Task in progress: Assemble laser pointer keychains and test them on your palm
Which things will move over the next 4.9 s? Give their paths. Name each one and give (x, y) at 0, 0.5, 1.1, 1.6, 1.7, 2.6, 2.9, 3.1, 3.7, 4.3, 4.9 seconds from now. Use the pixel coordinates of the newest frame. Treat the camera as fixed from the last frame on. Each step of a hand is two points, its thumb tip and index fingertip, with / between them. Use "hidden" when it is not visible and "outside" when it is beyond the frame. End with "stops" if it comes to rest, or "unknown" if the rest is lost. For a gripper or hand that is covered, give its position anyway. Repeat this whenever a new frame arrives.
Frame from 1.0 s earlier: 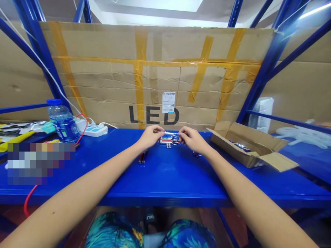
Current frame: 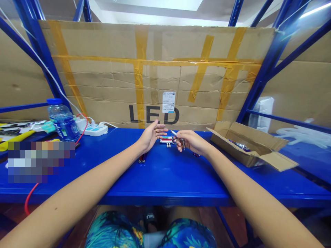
silver laser pointer keychain: (175, 134) (180, 130) (177, 134) (171, 139) (171, 140) (171, 140) (171, 141) (171, 140) stops
left hand: (159, 119)/(166, 126) (174, 140)/(174, 138) (178, 140)/(172, 147) (149, 114)/(163, 122) (150, 114)/(165, 122) (152, 115)/(168, 120) (152, 116)/(169, 121) (152, 116)/(169, 121) stops
right hand: (175, 136)/(177, 140) (177, 130)/(178, 130) (174, 134)/(174, 135) (172, 142)/(173, 145) (172, 143)/(172, 147) (175, 142)/(176, 146) (174, 142)/(170, 144) (174, 142)/(170, 144) (173, 142)/(169, 144) (173, 141)/(168, 143) (175, 139)/(174, 145)

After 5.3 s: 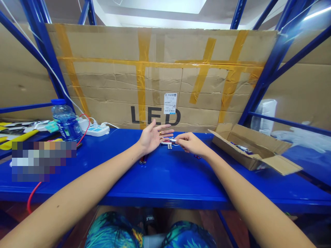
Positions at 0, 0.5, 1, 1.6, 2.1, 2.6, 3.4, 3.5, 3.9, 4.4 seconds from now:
silver laser pointer keychain: (173, 140) (173, 140) (173, 139) (169, 132) (170, 133) (169, 136) stops
left hand: (156, 119)/(172, 125) (157, 119)/(173, 127) (176, 141)/(176, 137) (164, 132)/(165, 131) (165, 133)/(166, 132) (166, 136)/(167, 135) (164, 136)/(167, 136) (165, 136)/(167, 136) (157, 137)/(161, 135) (159, 136)/(160, 135)
right hand: (176, 141)/(175, 147) (176, 141)/(176, 146) (174, 139)/(180, 144) (177, 131)/(177, 134) (177, 134)/(175, 135) (177, 137)/(175, 138) (177, 136)/(175, 139) (177, 137)/(175, 139) (177, 135)/(173, 135) (177, 135)/(174, 139)

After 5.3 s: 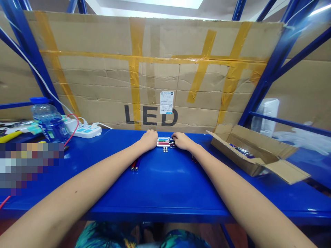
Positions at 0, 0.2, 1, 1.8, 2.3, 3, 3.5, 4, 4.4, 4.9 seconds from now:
blue-purple laser pointer: (138, 165) (138, 165) (138, 165) (138, 163) (156, 154) (177, 143) (178, 141) (178, 140) (176, 141) (172, 144)
stack of button batteries: (164, 149) (164, 149) (164, 149) (164, 149) (164, 149) hidden hidden (155, 154) stops
left hand: (154, 138)/(155, 136) (154, 138)/(155, 136) (156, 135)/(155, 135) (138, 154)/(139, 155) (148, 157)/(148, 157) (165, 148)/(164, 150) (158, 152)/(160, 153) (153, 150)/(157, 151) (155, 151)/(159, 153) (154, 153)/(154, 154)
right hand: (174, 138)/(171, 140) (175, 139)/(171, 140) (175, 139)/(171, 140) (143, 160)/(135, 163) (160, 173)/(160, 173) (179, 148)/(178, 145) (179, 144)/(180, 141) (178, 144)/(178, 137) (176, 146)/(174, 142) (172, 149)/(171, 147)

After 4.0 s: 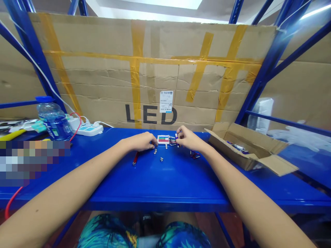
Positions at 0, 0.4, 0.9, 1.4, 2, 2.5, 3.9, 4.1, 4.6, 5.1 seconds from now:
blue-purple laser pointer: (177, 138) (175, 138) (172, 141) (168, 145) stops
left hand: (153, 147)/(157, 148) (155, 148)/(159, 150) (154, 149)/(154, 151) (166, 142)/(169, 143) (155, 150)/(158, 152) (157, 152)/(159, 153) (152, 153)/(154, 155) (154, 151)/(156, 152) (166, 144)/(168, 146) (158, 155)/(162, 155)
right hand: (177, 141)/(177, 134) (175, 143)/(173, 139) (172, 146)/(170, 144) (169, 149)/(167, 147) (171, 150)/(167, 149) (171, 150)/(167, 148) (170, 149)/(168, 147) (170, 149)/(167, 147) (170, 149)/(169, 147) (171, 145)/(167, 145)

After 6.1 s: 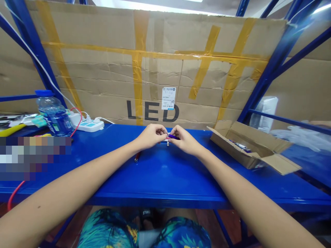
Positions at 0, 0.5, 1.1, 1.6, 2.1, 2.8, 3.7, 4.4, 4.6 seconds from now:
blue-purple laser pointer: (173, 137) (171, 137) (172, 136) (174, 135) (173, 136) (171, 137) (175, 135) (155, 125) (161, 130)
metal keychain clip: (195, 153) (195, 153) (195, 153) (195, 153) (195, 153) (195, 153) (195, 153) (180, 144) (174, 138)
left hand: (167, 137)/(167, 137) (169, 137)/(168, 138) (170, 137)/(169, 139) (169, 135)/(168, 137) (169, 138)/(170, 139) (169, 141)/(169, 143) (167, 133)/(168, 134) (157, 118)/(157, 117) (164, 123)/(166, 123)
right hand: (168, 140)/(172, 136) (170, 137)/(170, 140) (171, 135)/(171, 140) (172, 136)/(174, 136) (172, 137)/(170, 139) (173, 139)/(176, 146) (188, 134)/(193, 141) (179, 143)/(180, 144) (173, 135)/(176, 138)

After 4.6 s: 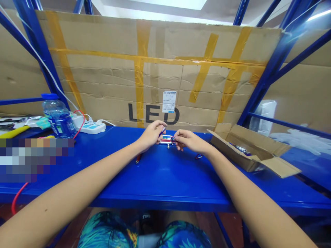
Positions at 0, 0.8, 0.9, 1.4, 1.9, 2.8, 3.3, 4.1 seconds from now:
blue-purple laser pointer: (162, 132) (167, 137) (167, 137) (170, 138) (169, 137) (169, 136) (173, 134) (172, 136)
metal keychain clip: (174, 141) (173, 140) (172, 140) (173, 140) (174, 141) (179, 143) (183, 143) hidden
left hand: (165, 125)/(167, 126) (171, 138)/(168, 142) (170, 139)/(168, 142) (168, 137)/(170, 139) (168, 139)/(169, 139) (175, 139)/(174, 134) (149, 111)/(165, 120) (152, 114)/(169, 123)

